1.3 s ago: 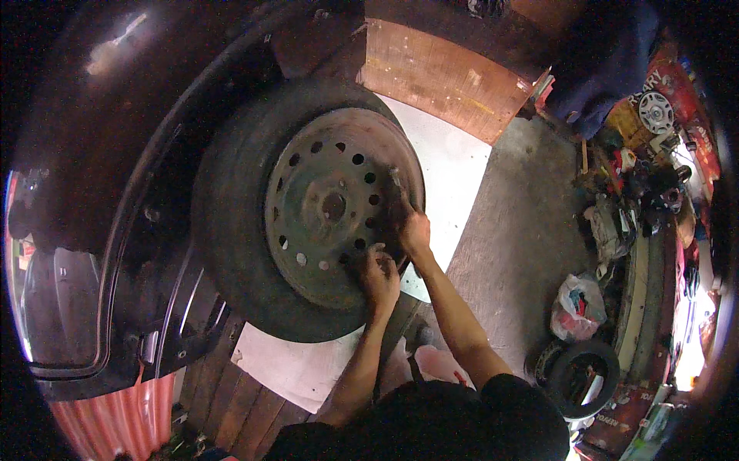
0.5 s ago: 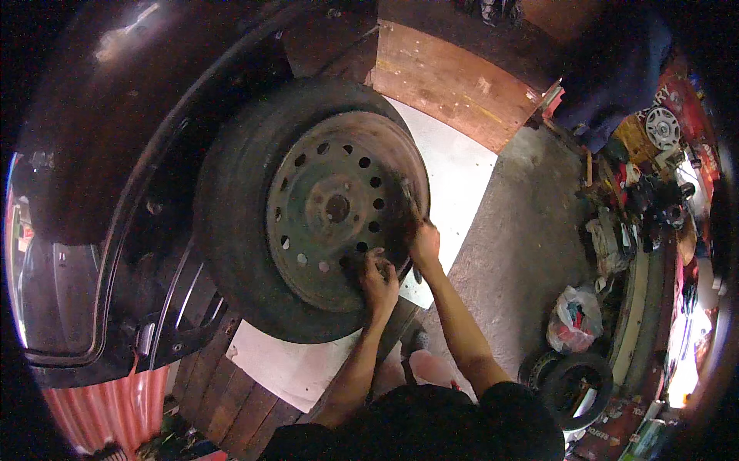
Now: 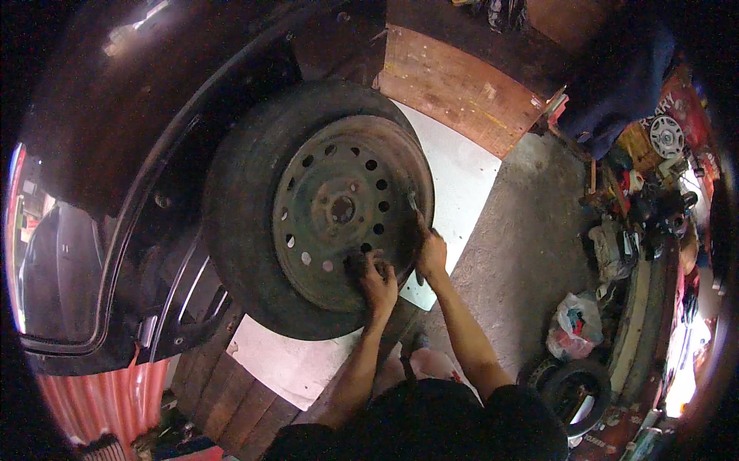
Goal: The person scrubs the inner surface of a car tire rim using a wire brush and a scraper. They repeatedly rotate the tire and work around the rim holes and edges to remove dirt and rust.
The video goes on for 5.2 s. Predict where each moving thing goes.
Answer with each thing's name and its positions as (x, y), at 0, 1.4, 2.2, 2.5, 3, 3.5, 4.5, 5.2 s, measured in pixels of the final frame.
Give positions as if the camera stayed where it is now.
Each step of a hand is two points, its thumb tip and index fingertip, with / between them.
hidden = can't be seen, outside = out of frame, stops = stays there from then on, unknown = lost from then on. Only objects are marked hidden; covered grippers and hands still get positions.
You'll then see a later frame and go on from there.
small wire brush with dark handle: (418, 217) (413, 186) (395, 211) (407, 209) (397, 251) (392, 254) (401, 221) (404, 216)
left hand: (390, 265)/(382, 251) (375, 269)/(362, 258) (395, 276)/(378, 278) (419, 280)/(395, 304) (435, 246)/(407, 272) (436, 257)/(408, 274) (427, 229)/(408, 267) (422, 228)/(409, 267)
right hand: (421, 236)/(420, 205) (422, 197)/(412, 181) (408, 209)/(393, 203) (418, 204)/(402, 210) (404, 247)/(391, 255) (403, 247)/(391, 254) (407, 213)/(401, 221) (408, 216)/(401, 223)

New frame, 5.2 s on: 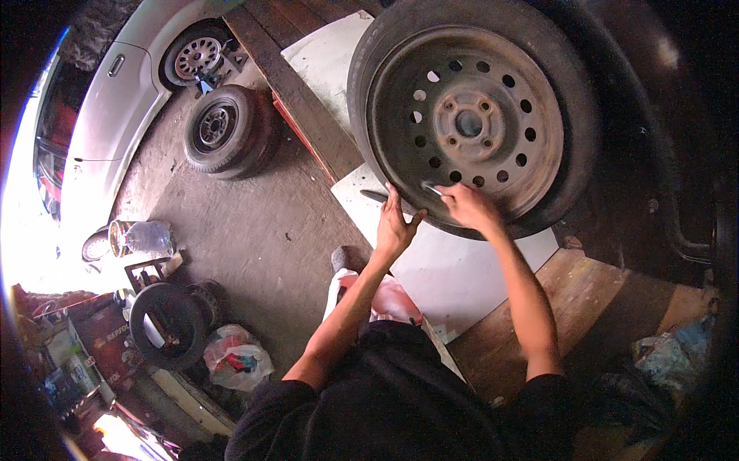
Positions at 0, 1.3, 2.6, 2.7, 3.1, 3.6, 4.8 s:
small wire brush with dark handle: (442, 194) (416, 168) (445, 194) (425, 180) (419, 180) (428, 181) (416, 172)
left hand: (422, 212)/(386, 182) (423, 212)/(390, 182) (424, 214)/(384, 171) (423, 214)/(384, 172) (412, 209)/(382, 173) (387, 207)/(379, 169) (378, 212)/(380, 172)
right hand: (441, 197)/(436, 188) (421, 176)/(414, 164) (443, 195)/(435, 187) (430, 187)/(423, 179) (425, 188)/(418, 177) (434, 189)/(424, 181) (421, 175)/(411, 165)

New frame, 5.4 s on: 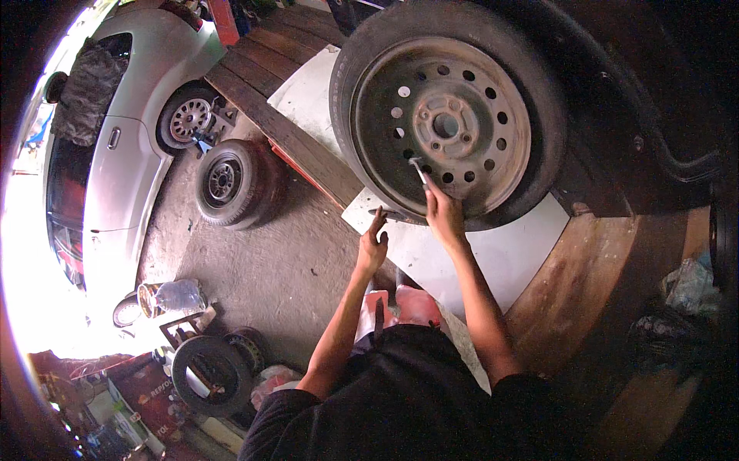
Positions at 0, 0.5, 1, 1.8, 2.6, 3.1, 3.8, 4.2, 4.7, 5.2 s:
small wire brush with dark handle: (424, 181) (458, 241) (460, 218) (460, 234) (454, 229) (500, 215) (499, 217) (502, 213) (451, 235) (492, 226)
left hand: (385, 236)/(381, 207) (403, 244)/(414, 229) (396, 223)/(405, 213) (396, 187)/(408, 179) (394, 195)/(408, 181) (393, 199)/(406, 186) (390, 203)/(403, 180) (392, 202)/(405, 178) (393, 200)/(407, 174) (399, 197)/(408, 172)
right hand: (430, 192)/(427, 176) (457, 253)/(463, 236) (455, 236)/(468, 226) (451, 245)/(468, 227) (446, 244)/(456, 235) (472, 237)/(480, 234) (482, 239)/(490, 225) (480, 241)/(498, 216) (440, 256)/(458, 231) (472, 252)/(493, 224)

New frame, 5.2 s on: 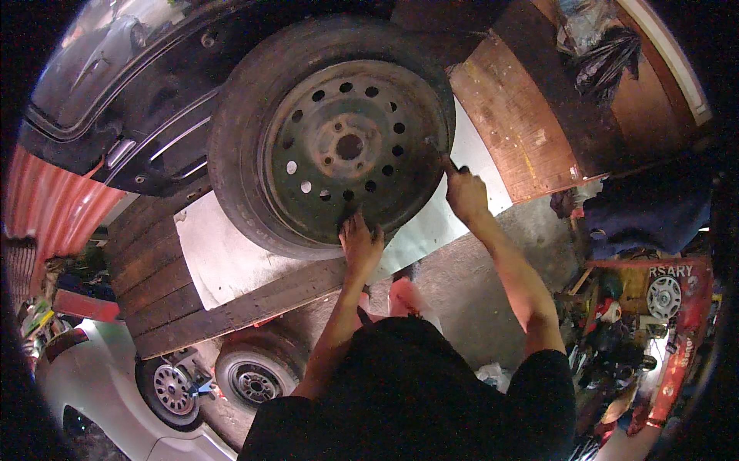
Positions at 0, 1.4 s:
right hand: (457, 186)/(443, 157) (445, 186)/(446, 178)

